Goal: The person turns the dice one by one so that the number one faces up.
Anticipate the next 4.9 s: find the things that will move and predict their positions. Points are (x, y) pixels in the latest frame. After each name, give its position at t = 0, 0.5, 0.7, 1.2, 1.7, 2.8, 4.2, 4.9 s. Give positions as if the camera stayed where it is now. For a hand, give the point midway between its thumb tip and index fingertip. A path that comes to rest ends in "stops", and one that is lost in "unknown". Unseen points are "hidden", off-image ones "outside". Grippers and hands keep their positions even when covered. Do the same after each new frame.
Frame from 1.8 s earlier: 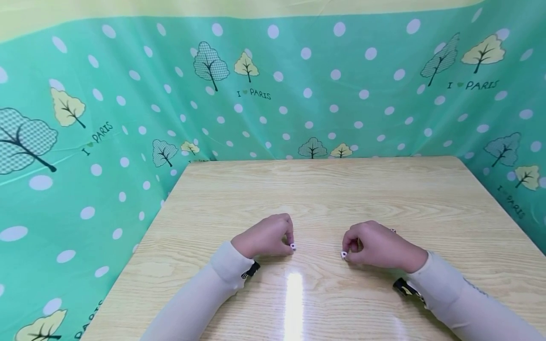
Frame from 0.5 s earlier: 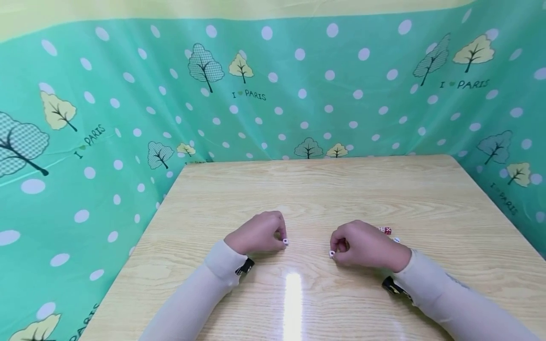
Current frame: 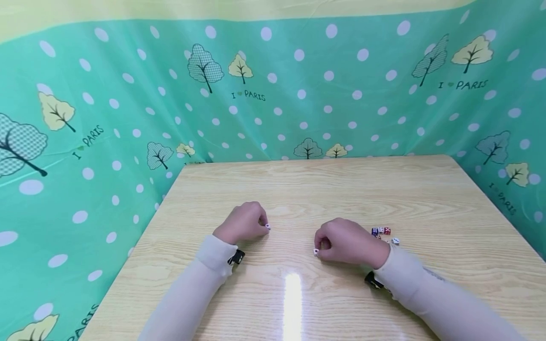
small white die: (268, 225) (251, 218) (249, 216) (249, 217) hidden (248, 217) stops
small white die: (316, 251) (301, 253) (299, 253) (297, 252) (297, 252) (298, 253) (290, 248) (291, 249)
small blue die: (375, 231) (375, 231) (375, 231) (375, 231) (375, 231) (375, 231) (342, 248) (341, 253)
left hand: (263, 232) (246, 222) (244, 221) (244, 220) (262, 230) (291, 258) (284, 253) (285, 253)
right hand: (316, 255) (301, 256) (299, 256) (297, 256) (307, 250) (367, 223) (344, 254) (342, 258)

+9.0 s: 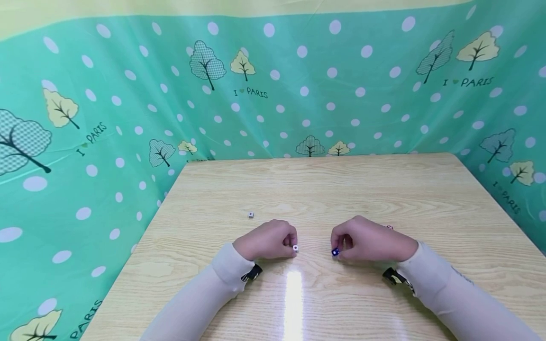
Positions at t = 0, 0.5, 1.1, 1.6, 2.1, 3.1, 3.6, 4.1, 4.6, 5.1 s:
small white die: (295, 248) (295, 249) (296, 248) (295, 248) (295, 249) (296, 248) (296, 248) (293, 245) (285, 237) (275, 226)
small blue die: (335, 252) (334, 252) (336, 253) (336, 254) (335, 253) (335, 252) (335, 252) (333, 253) (327, 253) (321, 253)
left hand: (290, 254) (290, 254) (290, 254) (290, 254) (290, 254) (291, 252) (291, 252) (289, 250) (282, 241) (273, 230)
right hand: (337, 257) (336, 258) (338, 259) (339, 256) (338, 258) (338, 258) (338, 258) (335, 258) (330, 257) (324, 257)

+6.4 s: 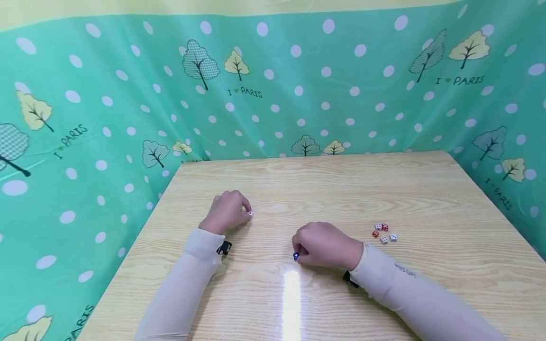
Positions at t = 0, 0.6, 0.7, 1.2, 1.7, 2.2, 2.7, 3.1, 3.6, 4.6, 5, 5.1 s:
right hand: (298, 260) (296, 260) (296, 260) (296, 259) (296, 259) (303, 255) (316, 251) (316, 253) (315, 253) (321, 240) (342, 220) (348, 216)

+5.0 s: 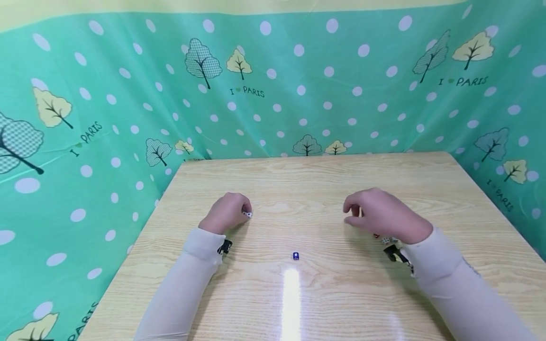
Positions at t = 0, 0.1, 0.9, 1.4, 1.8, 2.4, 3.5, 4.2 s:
small blue die: (296, 256) (296, 256) (296, 256) (296, 254) (289, 247) (283, 242) (291, 247) (293, 246)
small red die: (376, 235) (376, 235) (376, 235) hidden hidden hidden (334, 244) (329, 248)
left hand: (245, 217) (246, 215) (284, 248) (291, 258) (284, 251) (278, 247) (285, 251) (287, 252)
right hand: (344, 221) (351, 217) (377, 230) (379, 235) (365, 238) (340, 244) (334, 248) (329, 253)

